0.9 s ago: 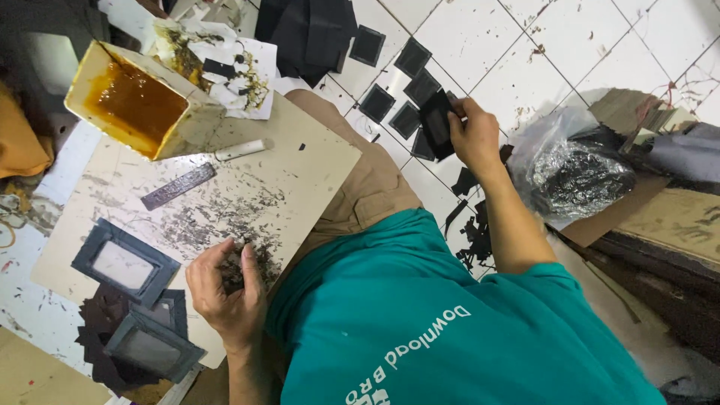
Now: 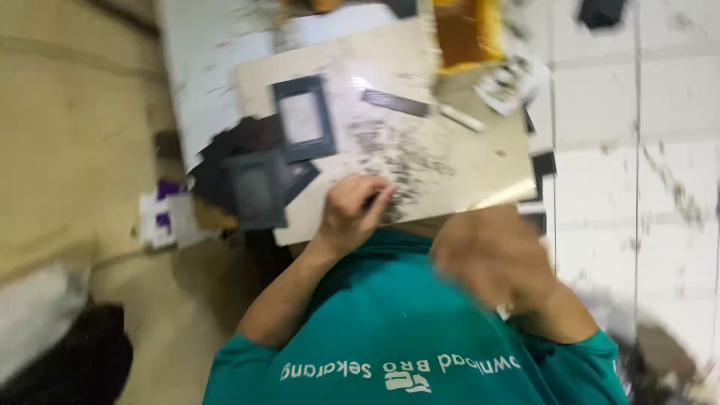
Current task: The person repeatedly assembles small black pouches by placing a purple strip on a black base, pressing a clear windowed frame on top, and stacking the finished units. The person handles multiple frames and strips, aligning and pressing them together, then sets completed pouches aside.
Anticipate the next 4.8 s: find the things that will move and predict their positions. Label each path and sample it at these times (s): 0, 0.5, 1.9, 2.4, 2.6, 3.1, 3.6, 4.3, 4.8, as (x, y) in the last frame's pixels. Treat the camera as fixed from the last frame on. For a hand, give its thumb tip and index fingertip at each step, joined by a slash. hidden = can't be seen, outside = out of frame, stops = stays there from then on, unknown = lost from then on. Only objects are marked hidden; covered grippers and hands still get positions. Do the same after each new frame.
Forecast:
dark frame with clear window: (258, 190) (258, 190) (267, 191) (277, 145) (310, 137) (322, 134) (316, 142) (286, 205) (286, 205)
dark frame with clear window: (303, 117) (303, 117) (303, 117) (303, 117) (303, 117) (303, 117) (322, 108) (319, 168) (319, 168)
dark frame with clear window: (297, 177) (297, 177) (297, 177) hidden hidden hidden (273, 178) (276, 165) (276, 165)
stack of black fabric pieces: (214, 169) (214, 169) (214, 169) (214, 169) (214, 169) (214, 169) (214, 169) (225, 164) (230, 164)
dark lump of rubber: (370, 201) (361, 200) hidden hidden (412, 132) (401, 133) (408, 137) (418, 144) (414, 142)
left hand: (393, 190)/(390, 188) (381, 186)/(375, 187) (258, 188)/(226, 180) (258, 128)/(247, 123) (295, 129)/(262, 117) (308, 124)/(279, 117) (306, 135)/(298, 127) (236, 167)/(211, 155) (238, 172)/(217, 160)
right hand: (417, 246)/(419, 239) (379, 369)/(348, 350) (395, 124)/(401, 118) (398, 121)/(403, 107) (393, 123)/(400, 105) (383, 132)/(391, 109) (397, 127)/(400, 112) (398, 130)/(401, 119) (394, 129)/(399, 120)

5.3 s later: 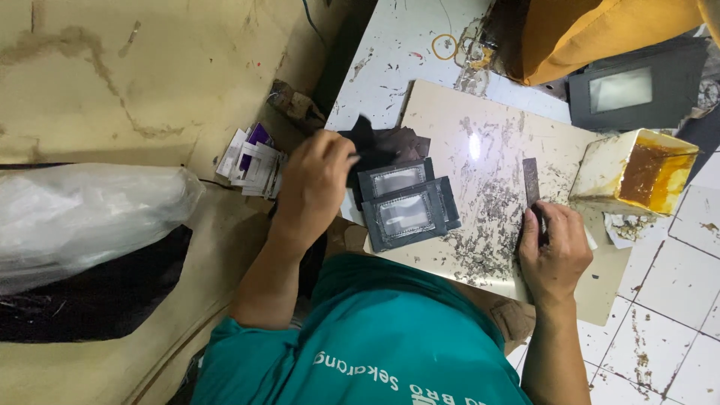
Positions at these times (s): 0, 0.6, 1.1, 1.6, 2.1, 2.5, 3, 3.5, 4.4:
stack of black fabric pieces: (362, 149) (445, 192) (464, 188) (457, 187) (432, 188) (422, 187) (428, 207) (439, 208) (385, 201)
stack of dark brown fabric pieces: (403, 144) (403, 144) (403, 144) (403, 144) (403, 144) (403, 144) (403, 144) (403, 144) (385, 156)
dark lump of rubber: (541, 230) (519, 221) hidden hidden hidden hidden hidden hidden hidden
left hand: (355, 159)/(352, 154) (429, 191)/(431, 184) (434, 189)/(448, 187) (434, 207)/(432, 194) (408, 189)/(402, 167) (411, 189)/(398, 173) (433, 207)/(428, 196) (420, 182)/(419, 180) (351, 147)/(348, 133)
right hand: (529, 209)/(539, 203) (507, 203)/(515, 192) (470, 198)/(481, 172) (468, 197)/(464, 180) (466, 202)/(459, 193) (462, 204)/(452, 193) (463, 216)/(457, 200) (466, 218)/(462, 215) (426, 194)/(415, 191)

